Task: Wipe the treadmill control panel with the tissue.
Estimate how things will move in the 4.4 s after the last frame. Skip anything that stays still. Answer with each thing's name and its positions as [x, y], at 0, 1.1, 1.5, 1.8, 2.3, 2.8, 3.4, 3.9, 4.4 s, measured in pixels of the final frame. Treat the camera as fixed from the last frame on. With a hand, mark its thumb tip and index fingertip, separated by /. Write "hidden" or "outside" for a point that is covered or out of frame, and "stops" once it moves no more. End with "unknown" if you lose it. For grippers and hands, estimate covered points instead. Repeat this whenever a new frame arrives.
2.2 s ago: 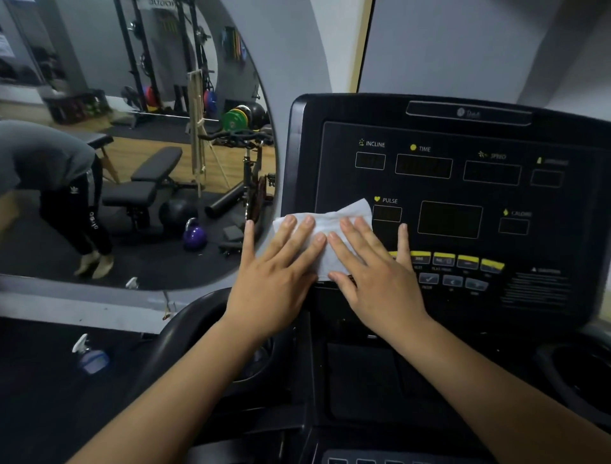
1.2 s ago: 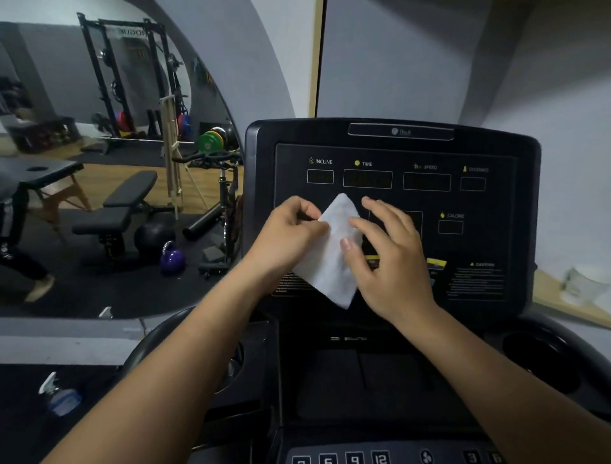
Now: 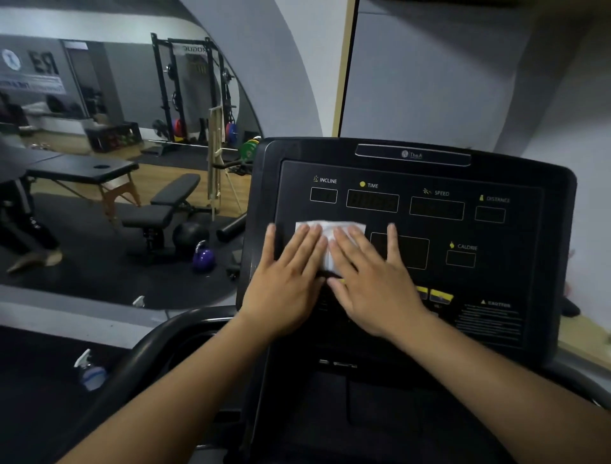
white tissue: [328, 241] [310, 190] [313, 201] [313, 227] [333, 215] [326, 165] [303, 161] [301, 208] [288, 211]
left hand: [318, 277]/[316, 239] [301, 229]/[301, 210] [292, 216]/[296, 199] [305, 218]/[300, 215] [310, 239]/[317, 223] [320, 193]/[320, 174] [303, 203]/[299, 176] [282, 235]/[289, 217] [259, 221]/[269, 200]
right hand: [330, 281]/[337, 248] [316, 236]/[317, 203] [321, 218]/[328, 204] [326, 206]/[326, 207] [351, 200]/[344, 193] [327, 206]/[330, 174] [309, 211]/[307, 175] [319, 245]/[311, 232] [310, 246]/[307, 219]

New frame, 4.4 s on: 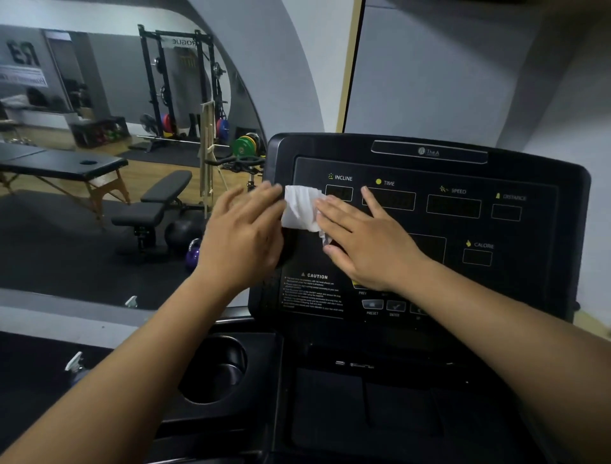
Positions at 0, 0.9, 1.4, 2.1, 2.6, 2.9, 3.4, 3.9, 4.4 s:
white tissue: [304, 209] [312, 235] [311, 167] [313, 172] [289, 263] [295, 147] [288, 214] [280, 252] [292, 295]
left hand: [276, 220]/[285, 198] [317, 284]/[306, 242] [317, 219]/[312, 184] [300, 203]/[304, 169] [272, 295]/[277, 260] [289, 181]/[286, 144] [277, 255]/[282, 219] [257, 302]/[274, 259] [272, 336]/[288, 303]
right hand: [328, 246]/[321, 218] [326, 289]/[327, 250] [321, 215]/[321, 178] [336, 221]/[327, 184] [325, 301]/[310, 272] [317, 199]/[307, 168] [314, 260]/[300, 228] [316, 306]/[296, 271] [315, 358]/[306, 323]

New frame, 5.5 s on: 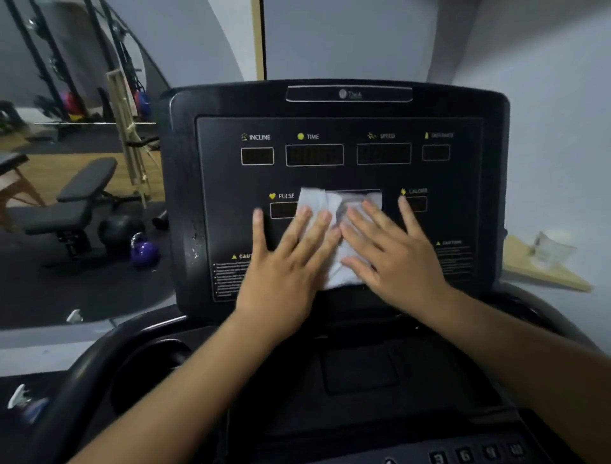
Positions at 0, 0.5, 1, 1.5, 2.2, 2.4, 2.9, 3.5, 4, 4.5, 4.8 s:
white tissue: [339, 230] [384, 129] [426, 194] [459, 240] [482, 187] [470, 246] [422, 227] [251, 209] [225, 124] [396, 117] [482, 121]
left hand: [320, 269]/[331, 224] [376, 169]/[378, 118] [411, 232]/[420, 187] [445, 275]/[458, 235] [480, 223]/[481, 173] [463, 282]/[464, 236] [411, 263]/[409, 213] [255, 250]/[236, 200] [225, 161]/[214, 87] [389, 155]/[398, 90] [478, 155]/[491, 92]
right hand: [346, 250]/[350, 218] [384, 163]/[386, 120] [432, 229]/[428, 186] [464, 269]/[467, 236] [480, 229]/[482, 185] [469, 282]/[469, 243] [429, 264]/[422, 218] [267, 252]/[258, 196] [227, 161]/[222, 91] [389, 155]/[401, 99] [474, 155]/[489, 99]

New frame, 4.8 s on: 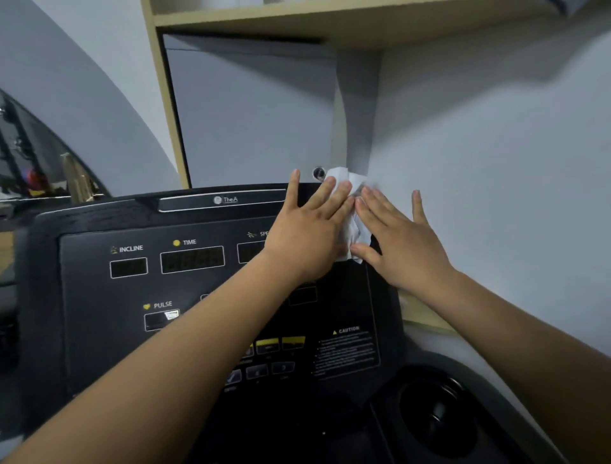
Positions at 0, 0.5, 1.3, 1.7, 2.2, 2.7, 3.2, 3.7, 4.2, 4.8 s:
white tissue: [353, 212] [367, 257] [366, 337] [306, 347] [173, 373] [81, 386] [55, 271] [143, 242] [285, 223] [369, 242]
left hand: [354, 243]/[355, 188] [371, 291]/[362, 232] [361, 380]/[352, 323] [301, 392]/[292, 328] [168, 428]/[156, 354] [77, 442]/[67, 362] [62, 319]/[49, 240] [148, 286]/[140, 213] [290, 263]/[287, 193] [382, 281]/[369, 214]
right hand: [352, 243]/[359, 192] [364, 288]/[367, 232] [372, 373]/[370, 318] [314, 385]/[313, 320] [179, 414]/[183, 342] [89, 436]/[93, 352] [55, 313]/[55, 233] [143, 282]/[147, 209] [282, 260]/[288, 197] [366, 272]/[371, 214]

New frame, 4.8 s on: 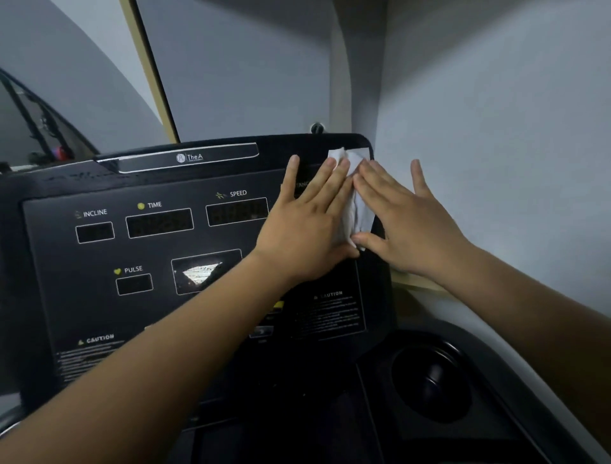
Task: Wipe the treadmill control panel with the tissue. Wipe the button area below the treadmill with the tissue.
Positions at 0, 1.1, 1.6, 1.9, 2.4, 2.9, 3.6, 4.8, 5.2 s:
white tissue: [353, 199] [343, 355] [163, 388] [63, 405] [29, 459] [66, 457] [66, 447] outside outside
left hand: [365, 243]/[353, 167] [340, 388]/[328, 342] [162, 421]/[157, 381] [58, 441]/[64, 398] [6, 434]/outside [53, 460]/[68, 427] outside/[49, 419] outside outside
right hand: [351, 233]/[357, 167] [358, 369]/[348, 331] [177, 424]/[181, 379] [95, 435]/[79, 392] [55, 390]/[46, 392] [75, 399]/[78, 424] [101, 381]/[99, 382] outside outside

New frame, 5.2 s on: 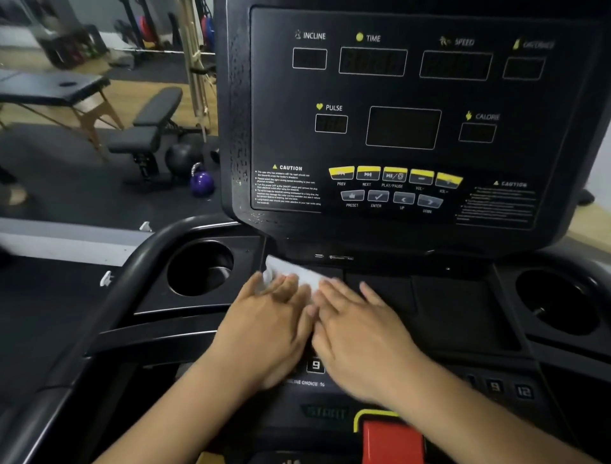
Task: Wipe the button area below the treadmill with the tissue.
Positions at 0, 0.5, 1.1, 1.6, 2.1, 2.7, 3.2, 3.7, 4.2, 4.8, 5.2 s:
white tissue: [301, 279] [302, 300] [303, 273] [301, 303] [305, 309] [303, 276] [305, 304] [301, 299] [302, 278] [305, 292] [309, 291]
left hand: [306, 311]/[300, 303] [305, 335]/[301, 320] [308, 291]/[309, 265] [319, 342]/[310, 299] [311, 335]/[307, 310] [306, 303]/[307, 271] [308, 340]/[308, 304] [300, 329]/[307, 296] [300, 311]/[306, 270] [309, 318]/[308, 292] [308, 315]/[304, 291]
right hand: [316, 324]/[310, 282] [313, 347]/[303, 302] [313, 298]/[305, 277] [311, 326]/[301, 317] [309, 330]/[306, 319] [304, 299]/[306, 276] [294, 337]/[305, 313] [295, 325]/[302, 308] [298, 306]/[307, 271] [305, 323]/[305, 295] [313, 323]/[310, 291]

